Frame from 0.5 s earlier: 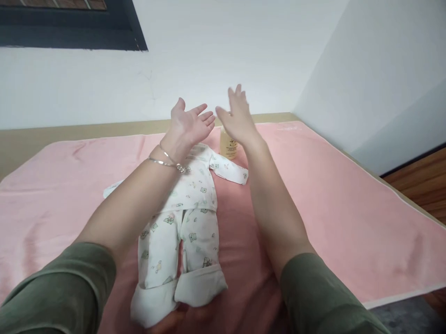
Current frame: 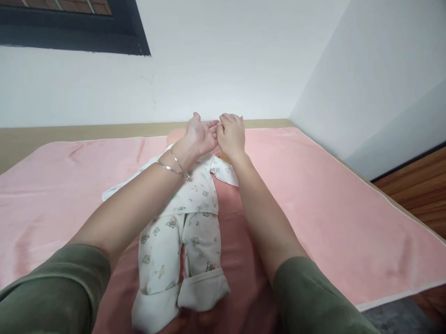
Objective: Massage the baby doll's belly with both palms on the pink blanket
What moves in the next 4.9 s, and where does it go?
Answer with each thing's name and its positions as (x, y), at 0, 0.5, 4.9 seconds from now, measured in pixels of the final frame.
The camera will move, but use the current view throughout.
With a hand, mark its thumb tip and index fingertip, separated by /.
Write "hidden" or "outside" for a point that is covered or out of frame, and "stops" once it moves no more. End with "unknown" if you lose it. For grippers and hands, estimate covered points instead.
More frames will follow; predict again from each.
left hand: (194, 112)/(214, 118) (124, 122)/(162, 122) (102, 151)/(154, 139)

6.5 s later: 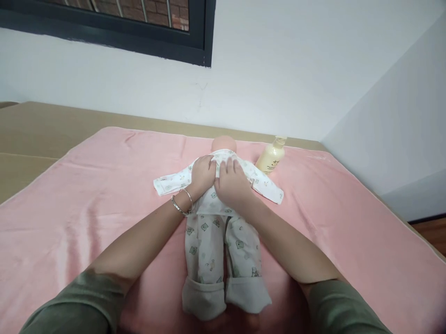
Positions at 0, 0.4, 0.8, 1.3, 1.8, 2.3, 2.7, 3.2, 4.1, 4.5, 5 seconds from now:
left hand: (213, 160)/(218, 161) (213, 160)/(218, 161) (214, 162)/(218, 162) (218, 163)/(219, 162) (216, 160)/(218, 163) (221, 168)/(223, 172) (221, 170)/(223, 172) (217, 161)/(220, 163) (219, 163)/(224, 159) (224, 167)/(223, 160) (217, 159)/(217, 160)
right hand: (217, 175)/(222, 159) (227, 163)/(232, 154) (222, 164)/(224, 153) (227, 164)/(227, 159) (228, 167)/(227, 167) (228, 164)/(231, 165) (229, 162)/(229, 159) (225, 171)/(227, 160) (227, 165)/(230, 157) (228, 160)/(229, 161) (223, 169)/(223, 158)

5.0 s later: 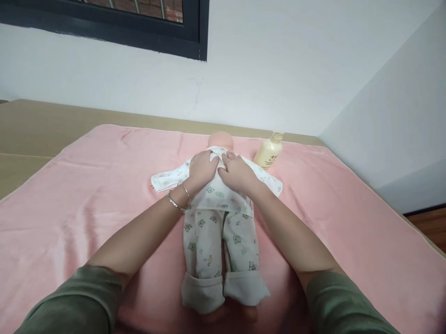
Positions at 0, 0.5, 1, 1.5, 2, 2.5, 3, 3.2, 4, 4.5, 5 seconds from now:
left hand: (215, 156)/(215, 157) (215, 159)/(218, 154) (213, 157)/(216, 152) (219, 166)/(223, 162) (216, 160)/(218, 159) (214, 156)/(214, 159) (216, 160)/(217, 164) (215, 155)/(213, 161) (215, 156)/(213, 159) (213, 155)/(216, 155) (213, 157)/(216, 156)
right hand: (220, 165)/(220, 155) (223, 161)/(226, 154) (220, 158)/(225, 147) (223, 159)/(226, 149) (223, 158)/(226, 152) (220, 167)/(221, 162) (224, 160)/(228, 159) (222, 164)/(227, 162) (221, 163)/(224, 156) (226, 155)/(227, 139) (221, 160)/(219, 149)

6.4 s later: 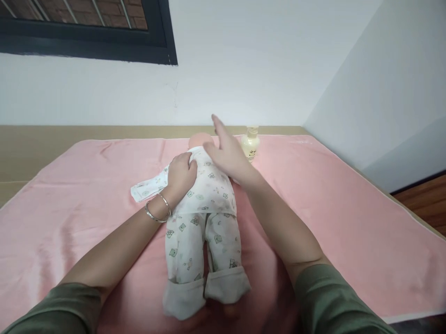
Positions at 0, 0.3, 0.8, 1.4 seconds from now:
right hand: (207, 142)/(207, 115) (269, 106)/(280, 80) (243, 123)/(246, 116) (247, 125)/(246, 127)

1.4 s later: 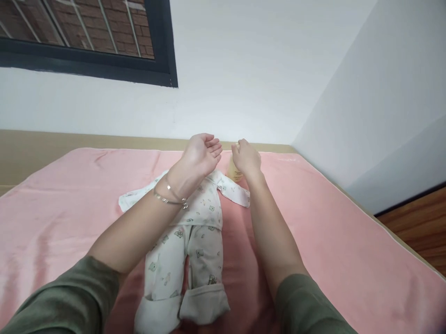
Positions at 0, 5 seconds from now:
left hand: (211, 136)/(220, 134) (151, 155)/(196, 161)
right hand: (235, 143)/(236, 144) (175, 146)/(174, 134)

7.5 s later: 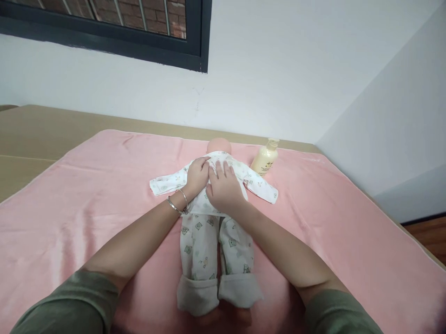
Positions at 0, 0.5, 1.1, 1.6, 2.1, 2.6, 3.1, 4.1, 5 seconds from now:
right hand: (208, 182)/(211, 164) (219, 172)/(228, 161) (220, 167)/(230, 157) (217, 170)/(212, 159) (210, 184)/(205, 167) (221, 172)/(224, 161) (227, 160)/(229, 154) (215, 177)/(222, 163) (222, 169)/(230, 167)

